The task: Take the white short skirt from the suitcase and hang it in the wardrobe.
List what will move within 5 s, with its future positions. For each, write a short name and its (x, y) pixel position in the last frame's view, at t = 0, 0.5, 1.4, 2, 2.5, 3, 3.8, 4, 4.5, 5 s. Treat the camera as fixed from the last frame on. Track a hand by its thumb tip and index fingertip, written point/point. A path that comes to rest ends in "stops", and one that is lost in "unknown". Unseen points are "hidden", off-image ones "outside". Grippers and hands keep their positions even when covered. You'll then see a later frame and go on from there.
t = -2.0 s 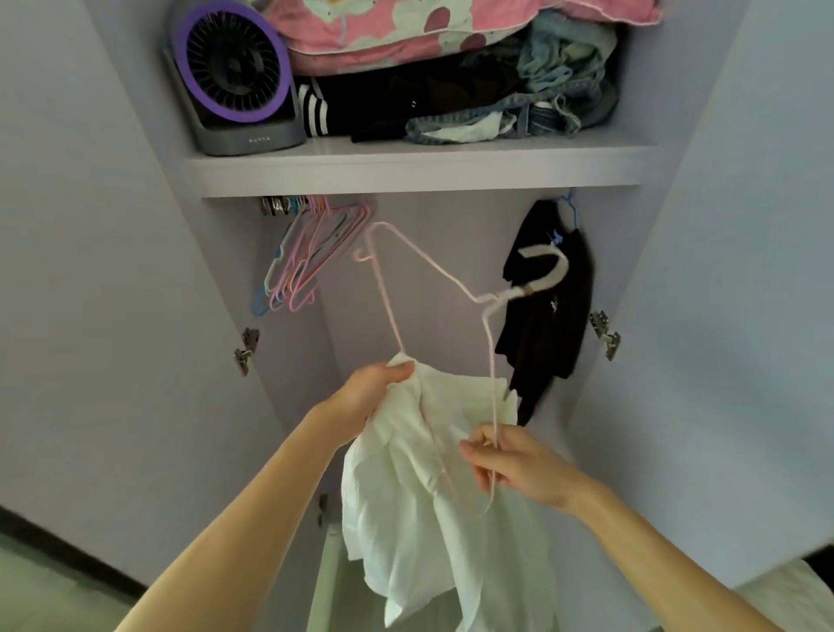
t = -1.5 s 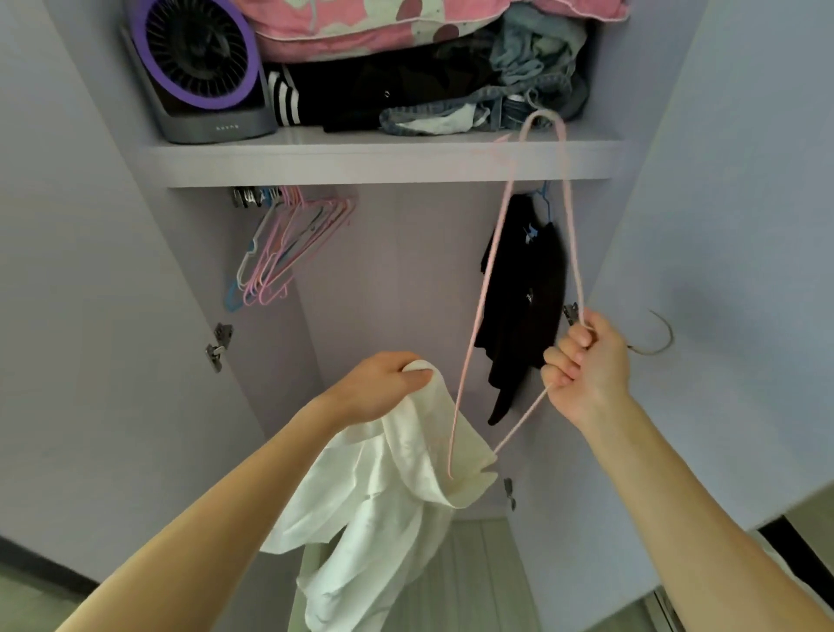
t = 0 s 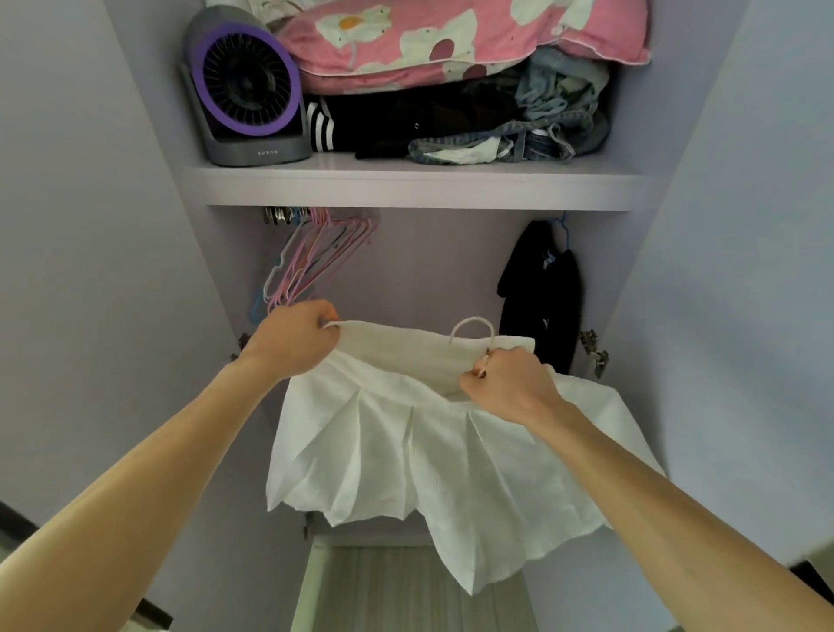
white pleated short skirt: (437, 450) (394, 462) (432, 472) (384, 476) (406, 468) (472, 451) (507, 310) (504, 312) (519, 326) (518, 310)
pale pink wire hanger: (480, 371) (443, 350) (454, 371) (407, 349) (386, 365) (455, 322) (520, 226) (513, 230) (534, 240) (535, 232)
left hand: (332, 322)/(336, 323) (391, 346)/(380, 355) (392, 414)/(385, 398) (370, 343)/(375, 363) (395, 343)/(392, 363) (449, 300)/(434, 283) (467, 187)/(452, 153) stops
right hand: (473, 369)/(490, 389) (417, 328)/(442, 355) (438, 338)/(474, 365) (498, 364)/(493, 362) (489, 381)/(491, 392) (526, 347)/(530, 371) (534, 253)/(545, 250) (523, 256)/(537, 249) (549, 269)/(564, 262) (544, 265)/(554, 251)

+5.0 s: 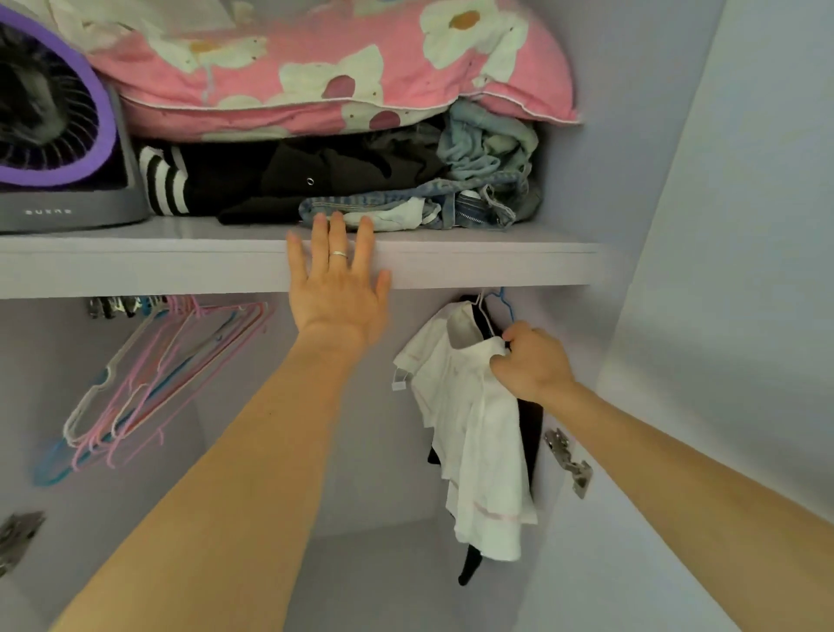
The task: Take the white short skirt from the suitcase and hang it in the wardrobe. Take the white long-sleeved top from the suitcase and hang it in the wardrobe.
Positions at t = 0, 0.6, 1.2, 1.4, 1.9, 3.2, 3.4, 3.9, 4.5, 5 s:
pale pink wire hanger: (482, 317) (500, 328) stops
left hand: (383, 267)/(360, 212) outside outside outside outside outside outside outside outside outside
right hand: (500, 359)/(507, 338) outside unknown

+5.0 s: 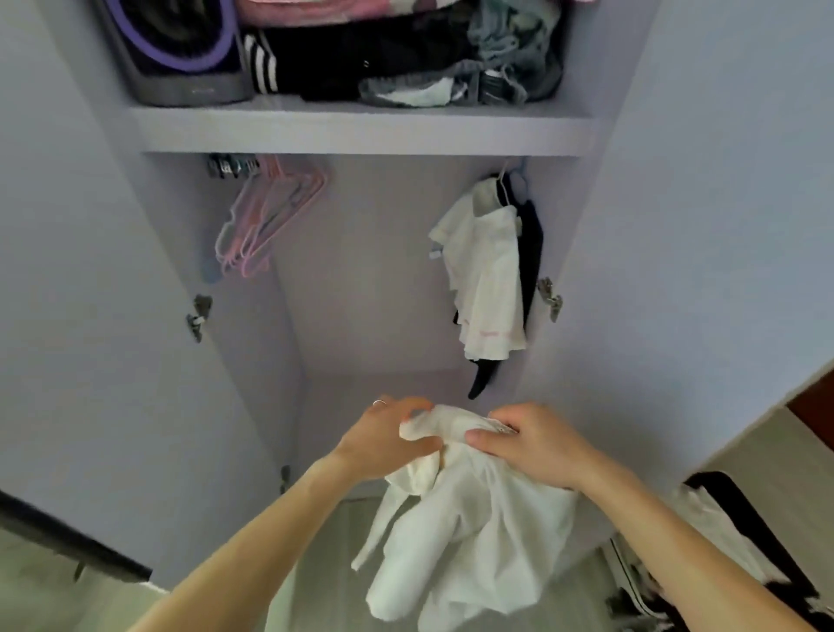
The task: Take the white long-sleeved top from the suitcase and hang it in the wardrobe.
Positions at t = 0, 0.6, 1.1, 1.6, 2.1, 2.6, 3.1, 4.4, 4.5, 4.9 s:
white long-sleeved top: (469, 515) (411, 451) (380, 462) (382, 461) (406, 426) (354, 394) (359, 415) (323, 429) (324, 434) (306, 409)
left hand: (440, 440)/(433, 398) (382, 371)/(348, 383) (358, 359)/(357, 376) (395, 344)/(380, 312) (341, 358)/(348, 353) (382, 262)/(408, 242) (222, 293)/(241, 286) (283, 288)/(279, 300) (317, 309)/(310, 278) (309, 305)/(274, 331)
right hand: (467, 434)/(518, 445) (423, 394)/(459, 401) (507, 431)/(491, 427) (409, 358)/(402, 368) (476, 358)/(478, 354) (398, 376)/(405, 356) (466, 360)/(468, 356) (415, 328)/(398, 330) (389, 316)/(375, 326) (329, 291)/(325, 293)

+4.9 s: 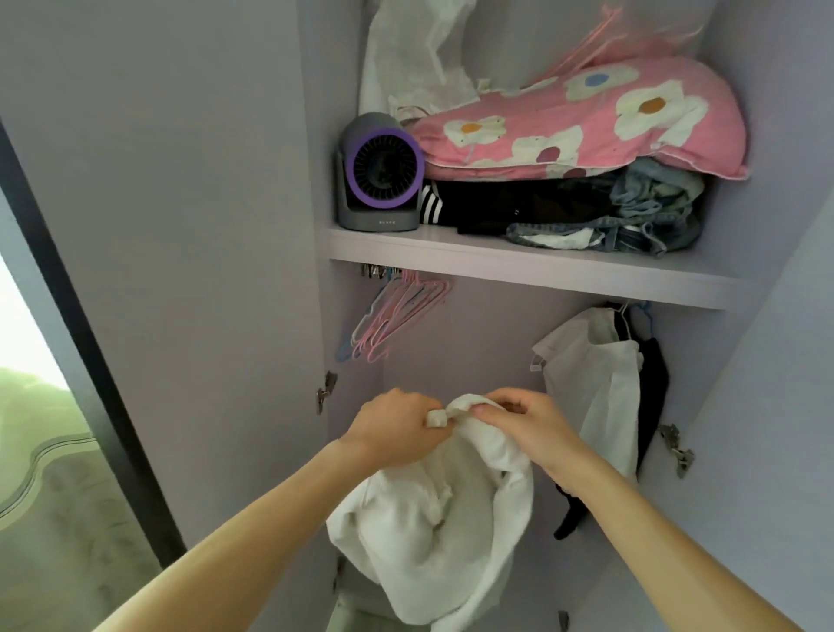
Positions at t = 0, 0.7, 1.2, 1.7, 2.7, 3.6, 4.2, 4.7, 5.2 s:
white long-sleeved top: (437, 521) (303, 431) (298, 442) (293, 438) (364, 487) (409, 598) (442, 562) (452, 525) (415, 543)
pink plastic hanger: hidden (404, 319) (393, 322) (397, 319) (476, 395) (524, 462) (576, 487) (612, 538) (616, 356)
left hand: (451, 417)/(420, 434) (298, 341)/(306, 311) (300, 345)/(301, 321) (301, 348)/(294, 331) (374, 415)/(387, 418) (474, 507)/(478, 513) (368, 500)/(377, 474) (425, 419)/(429, 432) (488, 400)/(489, 411)
right hand: (474, 408)/(470, 410) (382, 348)/(390, 350) (354, 344)/(375, 354) (363, 341)/(370, 351) (502, 407)/(520, 446) (571, 442)/(568, 467) (572, 456)/(570, 470) (592, 482)/(592, 481) (668, 378)/(674, 396)

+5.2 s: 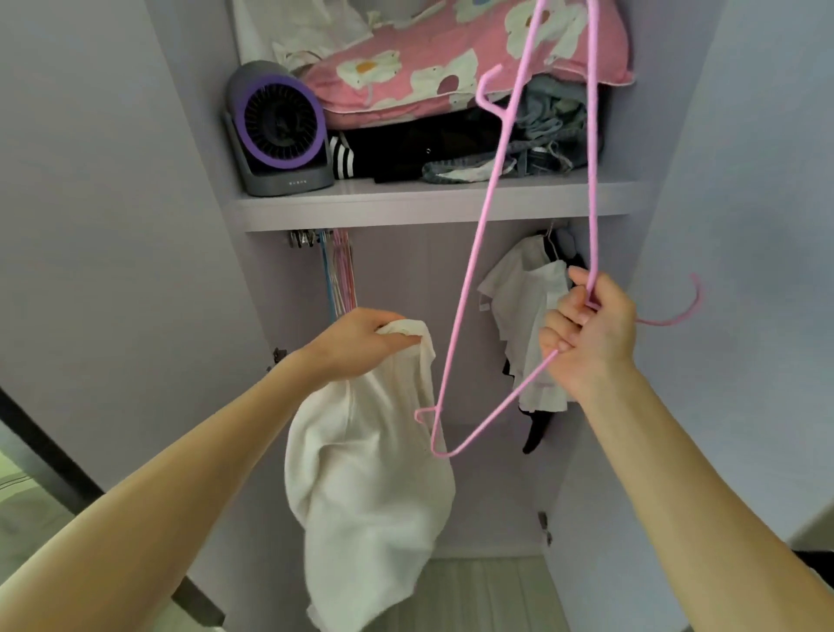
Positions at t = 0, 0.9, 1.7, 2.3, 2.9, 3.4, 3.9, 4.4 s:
white long-sleeved top: (371, 476) (367, 443) (389, 453) (443, 458) (447, 471) (439, 470) (408, 477) (419, 473)
pink plastic hanger: (528, 267) (426, 354) (417, 340) (444, 339) (442, 371) (433, 352) (420, 378) (420, 371)
left hand: (419, 333)/(422, 343) (297, 278)/(310, 292) (294, 286)/(286, 321) (359, 345)/(362, 354) (369, 337)/(371, 344) (408, 338)/(400, 361) (436, 345)/(417, 365) (436, 330)/(407, 357)
right hand: (574, 278)/(576, 291) (472, 330)/(473, 349) (419, 301)/(428, 327) (431, 298)/(438, 322) (426, 340)/(439, 360) (419, 283)/(434, 326) (490, 372)/(496, 398) (506, 378)/(533, 405)

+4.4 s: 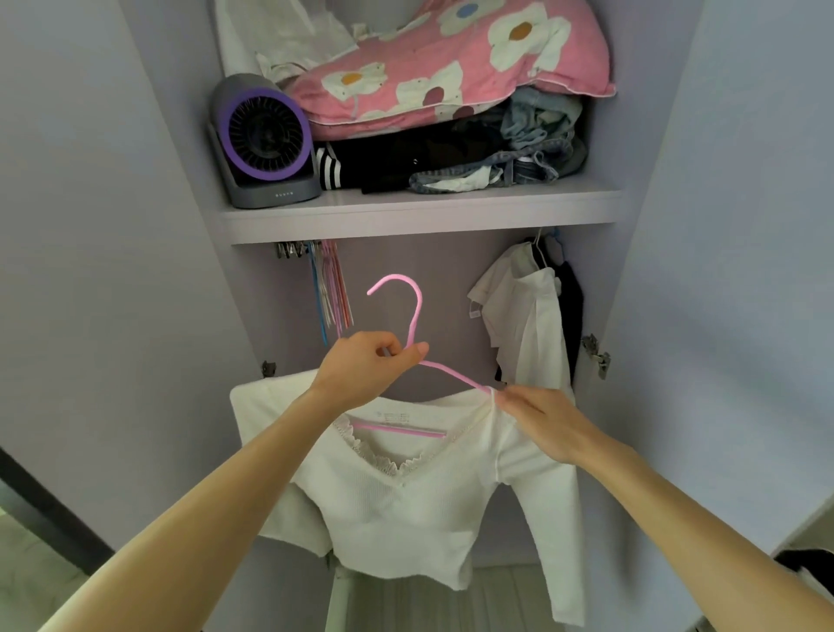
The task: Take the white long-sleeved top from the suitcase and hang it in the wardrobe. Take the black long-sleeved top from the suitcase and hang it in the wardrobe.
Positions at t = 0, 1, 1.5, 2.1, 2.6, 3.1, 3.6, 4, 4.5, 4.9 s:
white long-sleeved top: (410, 489) (515, 364) (481, 343) (485, 332) (508, 338) (513, 336) (513, 336) (513, 336) hidden hidden
pink plastic hanger: (410, 384) (489, 293) (483, 271) (490, 251) (518, 261) (516, 252) (516, 252) hidden hidden hidden
left hand: (425, 344)/(396, 371) (433, 242)/(422, 200) (433, 236)/(420, 200) (436, 240)/(420, 202) (436, 242)/(420, 200) (440, 285)/(443, 230) (740, 560)/(777, 542) outside outside outside
right hand: (496, 391)/(524, 417) (507, 304)/(504, 309) (497, 294)/(494, 301) (504, 279)/(505, 280) (525, 292)/(538, 286) (549, 301)/(551, 284) (801, 631)/(784, 600) outside outside outside

